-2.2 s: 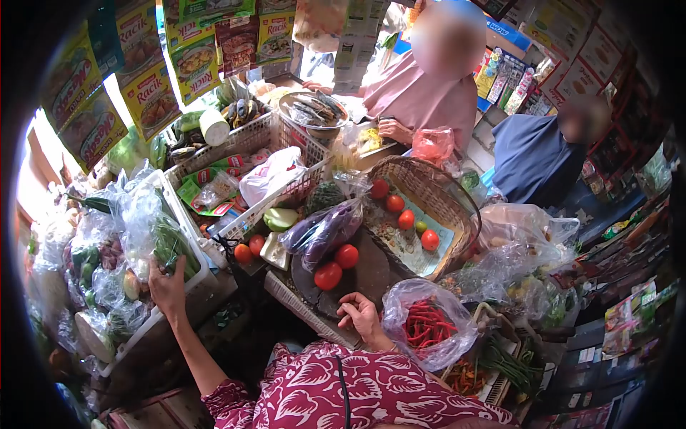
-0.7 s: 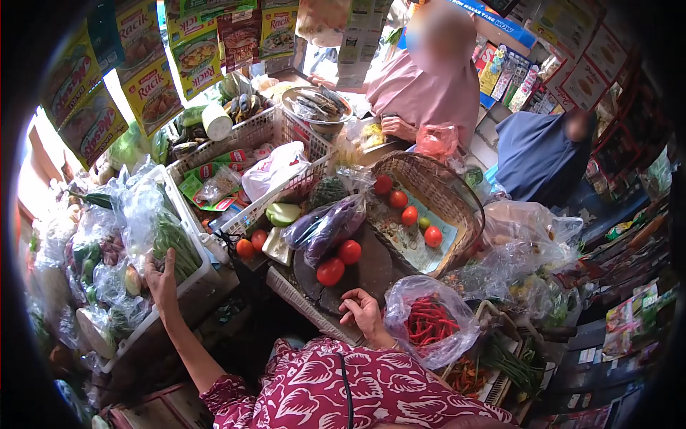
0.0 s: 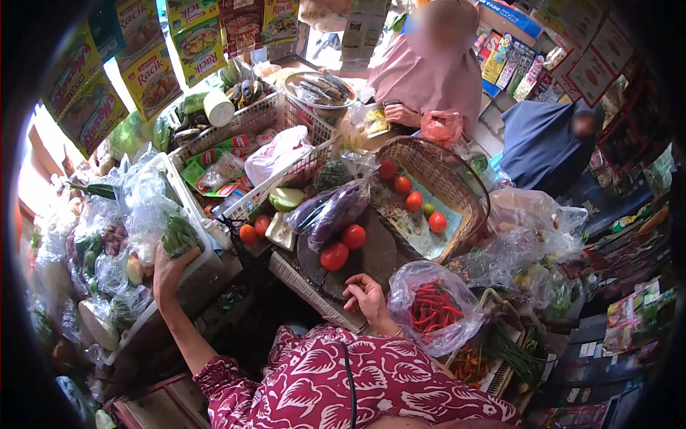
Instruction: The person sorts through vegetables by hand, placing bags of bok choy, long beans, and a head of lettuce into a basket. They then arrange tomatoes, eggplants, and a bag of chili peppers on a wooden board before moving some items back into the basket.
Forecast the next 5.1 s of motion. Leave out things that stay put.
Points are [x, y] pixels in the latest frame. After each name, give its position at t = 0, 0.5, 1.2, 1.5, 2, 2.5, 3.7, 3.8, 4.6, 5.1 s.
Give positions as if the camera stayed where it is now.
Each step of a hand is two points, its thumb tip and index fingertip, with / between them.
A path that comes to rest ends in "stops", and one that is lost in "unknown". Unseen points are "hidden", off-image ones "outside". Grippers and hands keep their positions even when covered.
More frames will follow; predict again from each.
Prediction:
clear plastic bag of green beans: [166, 219] [165, 218] [137, 243] [142, 250] [159, 222] [145, 217] [152, 197] stops
left hand: [194, 248]/[188, 237] [191, 249]/[183, 238] [123, 254]/[123, 246] [134, 247]/[132, 239] [165, 220]/[154, 212] [171, 224]/[157, 211] [213, 134]/[212, 126] [219, 155]/[217, 149] [229, 154]/[230, 148] [237, 162]/[239, 152]
right hand: [351, 282]/[347, 280] [352, 282]/[348, 280] [349, 283]/[346, 279] [348, 283]/[345, 279] [349, 282]/[347, 278] [349, 281]/[347, 278] [353, 273]/[354, 265] stops

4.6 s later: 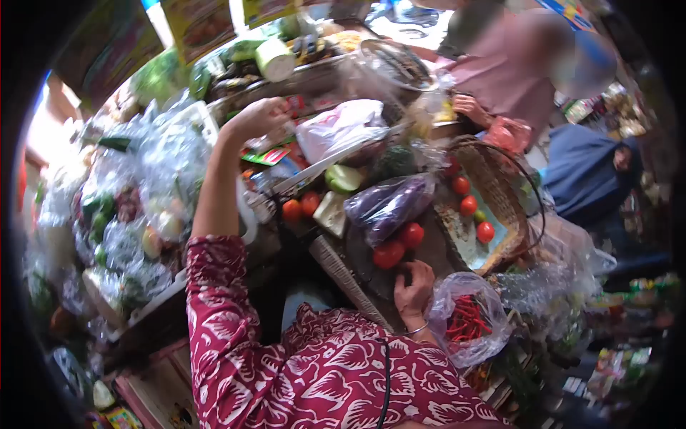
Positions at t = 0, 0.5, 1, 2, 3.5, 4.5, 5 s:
left hand: [286, 117]/[287, 109] [294, 127]/[297, 115] [302, 131]/[303, 123] [303, 136]/[304, 124] stops

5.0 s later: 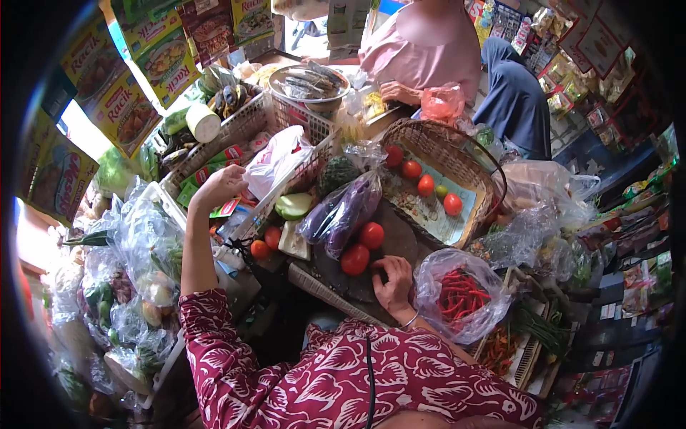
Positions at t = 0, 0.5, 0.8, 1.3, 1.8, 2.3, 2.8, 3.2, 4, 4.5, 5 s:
red tomato: [452, 204] [452, 204] [452, 204] [452, 204] [452, 204] [452, 204] [452, 204] [452, 204] [386, 181] [391, 190] [391, 190]
red tomato: [426, 186] [426, 186] [426, 186] [426, 186] [426, 186] [426, 186] [426, 186] [426, 186] [426, 186] [407, 184] [413, 196]
small green tomato: [441, 191] [441, 191] [441, 191] [441, 191] [441, 191] [441, 191] [441, 191] [441, 191] [441, 191] [430, 184] [418, 176]
right hand: [377, 272]/[376, 264] [377, 271]/[379, 256] [378, 270]/[379, 256] [377, 270]/[377, 259] [377, 271]/[377, 260] [377, 270]/[379, 255] [376, 270]/[379, 257] [404, 244]/[403, 232] [393, 174]/[396, 167] [413, 171]/[415, 167] [417, 160]/[411, 158]

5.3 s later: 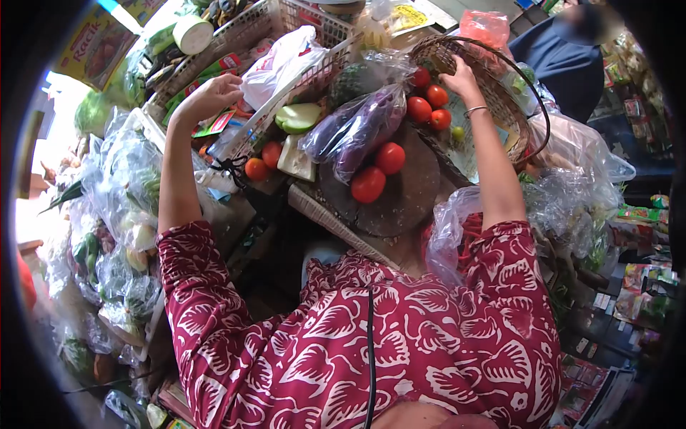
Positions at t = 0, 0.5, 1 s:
right hand: [447, 65]/[451, 55] [398, 50]/[399, 44] outside

